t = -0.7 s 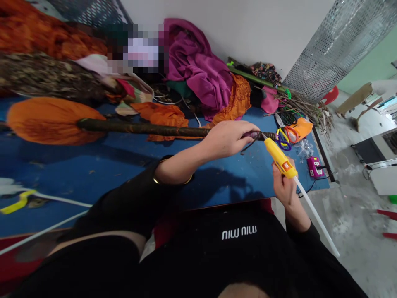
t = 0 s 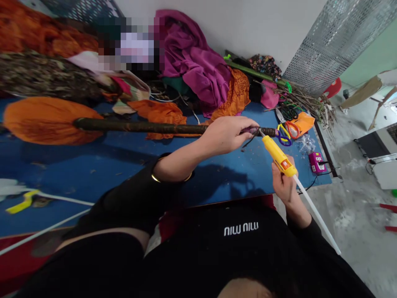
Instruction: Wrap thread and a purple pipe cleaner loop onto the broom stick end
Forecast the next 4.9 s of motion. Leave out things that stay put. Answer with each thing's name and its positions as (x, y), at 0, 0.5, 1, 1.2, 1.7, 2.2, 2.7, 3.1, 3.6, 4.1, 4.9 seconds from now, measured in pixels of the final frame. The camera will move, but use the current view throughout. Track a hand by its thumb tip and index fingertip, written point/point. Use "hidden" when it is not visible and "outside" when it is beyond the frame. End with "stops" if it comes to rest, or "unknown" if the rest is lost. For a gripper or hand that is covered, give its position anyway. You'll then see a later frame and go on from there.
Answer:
yellow hot glue gun: (279, 157) (279, 160) (276, 161) (296, 144) (307, 135) stops
dark brown thread: (262, 132) (260, 131) (258, 127) (254, 127) (260, 126) (260, 128) (267, 132) (263, 135) (263, 135) (262, 133) (261, 131)
left hand: (250, 135)/(257, 129) (250, 134)/(257, 128) (248, 130)/(256, 125) (246, 130)/(255, 127) (249, 129)/(256, 125) (250, 130)/(257, 123) (252, 131)/(260, 124) (251, 133)/(256, 118) (251, 137)/(258, 123) (251, 135)/(253, 129) (255, 131)/(253, 127)
right hand: (272, 165)/(271, 159) (270, 168)/(270, 163) (270, 167)/(270, 161) (288, 151)/(290, 147) (307, 141)/(309, 138) (252, 139)/(252, 140) (269, 142)/(262, 148) (264, 147)/(259, 152) (260, 140)/(257, 146) (258, 138)/(258, 146) (257, 135)/(259, 148)

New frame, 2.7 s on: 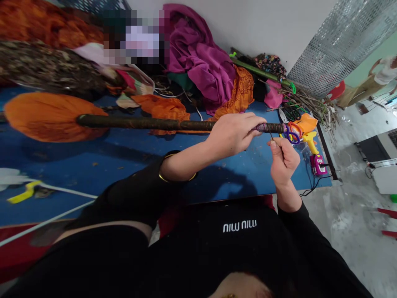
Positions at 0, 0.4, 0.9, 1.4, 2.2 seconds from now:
wooden broom with orange-wrapped head: (146, 123) (147, 122) (148, 123) (148, 118) (149, 116)
left hand: (255, 131)/(264, 124) (254, 132)/(260, 118) (254, 137)/(262, 123) (254, 134)/(256, 129) (258, 131)/(256, 126)
right hand: (273, 142)/(265, 148) (267, 148)/(261, 152) (263, 140)/(259, 146) (261, 138)/(260, 146) (261, 135)/(261, 148)

